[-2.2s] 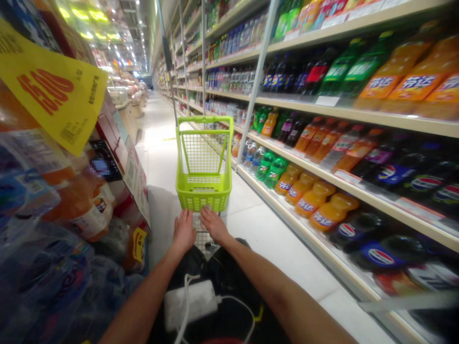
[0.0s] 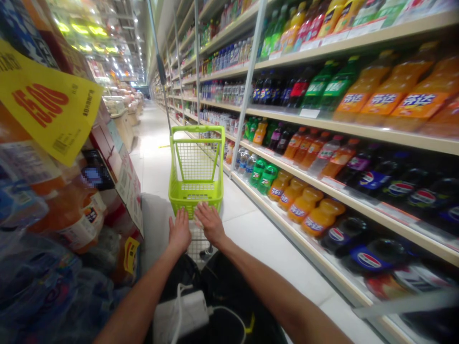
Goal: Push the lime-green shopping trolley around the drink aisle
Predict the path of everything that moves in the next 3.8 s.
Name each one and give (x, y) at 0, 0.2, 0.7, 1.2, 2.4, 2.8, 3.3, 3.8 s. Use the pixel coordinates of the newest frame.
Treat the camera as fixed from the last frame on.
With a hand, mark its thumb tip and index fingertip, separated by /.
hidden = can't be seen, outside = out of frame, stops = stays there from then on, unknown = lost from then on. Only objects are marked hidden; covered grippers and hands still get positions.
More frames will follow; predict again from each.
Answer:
white wipe: (198, 217) (188, 211) (173, 213) (188, 210) (219, 206) (201, 212) (212, 208) (214, 214)
left hand: (185, 231)/(187, 213) (179, 229)/(179, 212) (173, 233)/(173, 216) (176, 216)/(177, 201) (177, 230)/(181, 209) (178, 231)/(182, 209) (180, 231)/(184, 209) (182, 232)/(182, 209)
right hand: (198, 221)/(193, 212) (189, 217)/(183, 210) (177, 220)/(171, 213) (190, 217)/(182, 210) (218, 211)/(213, 203) (204, 218)/(198, 210) (215, 211)/(211, 207) (214, 214)/(209, 204)

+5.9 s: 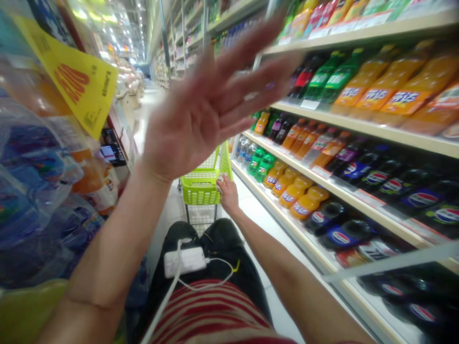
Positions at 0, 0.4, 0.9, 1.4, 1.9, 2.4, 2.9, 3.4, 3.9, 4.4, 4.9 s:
lime-green shopping trolley: (204, 175) (203, 166) stops
white wipe: (221, 183) (203, 188) (205, 185) (214, 184) (224, 183) (214, 186) (194, 190) (209, 187) (218, 184) (208, 185) (203, 187)
left hand: (188, 107)/(208, 117) (189, 203)/(192, 186) stops
right hand: (220, 188)/(217, 182) (207, 193)/(200, 189) (208, 191)/(202, 186) (214, 188)/(212, 182) (225, 188)/(221, 181) (215, 191)/(211, 185) (196, 197)/(191, 191) (209, 192)/(206, 186) (221, 189)/(216, 181) (211, 192)/(206, 186) (203, 194)/(199, 188)

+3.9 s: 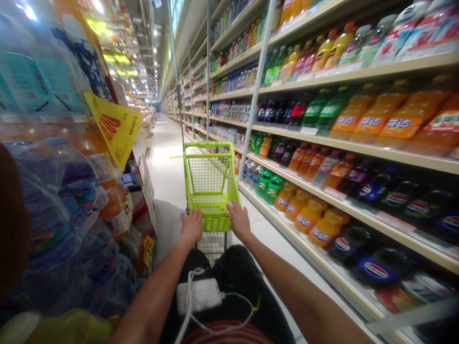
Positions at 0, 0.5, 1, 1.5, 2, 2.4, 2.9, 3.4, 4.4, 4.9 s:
white wipe: (229, 208) (219, 209) (214, 211) (222, 210) (221, 209) (225, 210) (223, 210) (223, 210) (222, 208) (233, 204)
white power bank with cables: (199, 295) (199, 295) (199, 295) (199, 295) (199, 295) (200, 292) (202, 286) (200, 294) (218, 305) (213, 292)
left hand: (197, 226)/(201, 212) (199, 229)/(202, 212) (202, 226)/(203, 211) (201, 226)/(204, 211) (204, 226)/(204, 213) (216, 269)/(215, 253) (208, 293)/(211, 283) (206, 283)/(203, 288) (221, 293)/(223, 298) (201, 216)/(203, 204)
right hand: (232, 213)/(227, 205) (222, 216)/(217, 210) (215, 218)/(210, 212) (222, 215)/(219, 209) (222, 217)/(218, 210) (227, 215)/(223, 207) (225, 215)/(220, 207) (225, 214)/(220, 207) (225, 214)/(219, 206) (232, 209)/(228, 204)

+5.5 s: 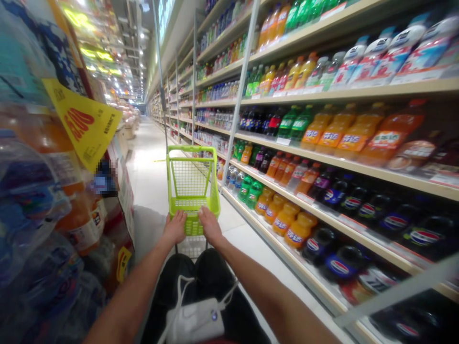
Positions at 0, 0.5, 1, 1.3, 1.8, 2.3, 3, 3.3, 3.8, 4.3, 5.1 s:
white wipe: (201, 212) (205, 209) (209, 205) (194, 207) (199, 205) (198, 213) (200, 210) (182, 206) (185, 207) (186, 208) (219, 216)
left hand: (181, 231)/(185, 213) (176, 227)/(180, 210) (175, 222)/(178, 206) (175, 224)/(179, 207) (176, 225)/(180, 207) (196, 219)/(198, 205) (200, 212)/(201, 206) (180, 208)/(185, 204) (183, 209)/(189, 205) (184, 209)/(186, 210) (216, 219)/(221, 214)

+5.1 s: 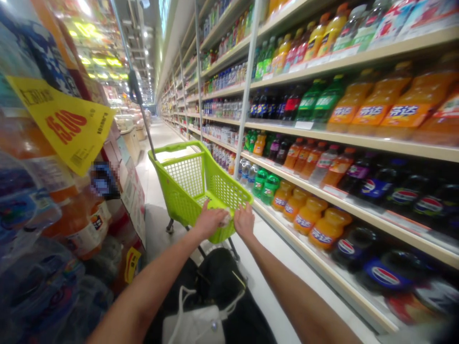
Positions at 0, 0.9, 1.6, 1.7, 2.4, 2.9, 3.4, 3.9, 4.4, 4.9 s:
lime-green shopping trolley: (198, 193) (198, 194) (204, 195) (205, 196) (211, 201) (210, 202) (204, 202) stops
white wipe: (225, 218) (202, 197) (204, 199) (205, 200) (179, 182) (179, 184) (183, 189) (181, 189) (180, 190) (189, 193)
left hand: (221, 221)/(228, 216) (199, 202)/(206, 197) (196, 202)/(205, 195) (196, 202)/(206, 196) (180, 185)/(182, 184) (179, 185)/(178, 188) (180, 192)/(185, 190) (178, 193)/(184, 186) (179, 193)/(183, 187) (191, 201)/(194, 189)
right hand: (238, 211)/(240, 205) (242, 217)/(237, 212) (227, 213)/(225, 207) (230, 214)/(229, 208) (230, 210)/(229, 201) (228, 209)/(225, 201) (223, 209)/(221, 200) (222, 211)/(219, 200) (223, 213)/(219, 202) (188, 201)/(188, 188)

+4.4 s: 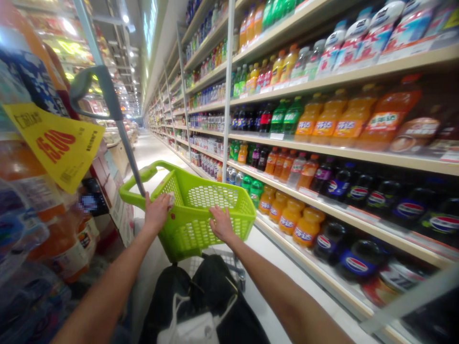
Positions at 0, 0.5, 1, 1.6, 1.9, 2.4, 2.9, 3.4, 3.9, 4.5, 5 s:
lime-green shopping trolley: (191, 212) (192, 209) (190, 209) (191, 210) (191, 210) (191, 210) (194, 211) (197, 211) (201, 214) stops
white wipe: (171, 201) (180, 203) (193, 208) (224, 212) (233, 213) (249, 215) (240, 213) (193, 211) (207, 211) (146, 177) (144, 183)
left hand: (170, 204)/(174, 198) (181, 211)/(185, 199) (177, 216)/(175, 198) (176, 215)/(173, 197) (177, 215)/(173, 197) (176, 214)/(173, 197) (167, 217)/(167, 197) (164, 217)/(165, 198) (163, 221)/(165, 202) (143, 211)/(140, 193) (145, 216)/(145, 195)
right hand: (213, 220)/(208, 209) (179, 211)/(178, 198) (195, 213)/(191, 204) (228, 216)/(220, 207) (237, 217)/(231, 206) (251, 220)/(245, 208) (244, 218)/(237, 207) (201, 215)/(194, 205) (208, 214)/(206, 205) (148, 183)/(142, 170) (152, 192)/(141, 188)

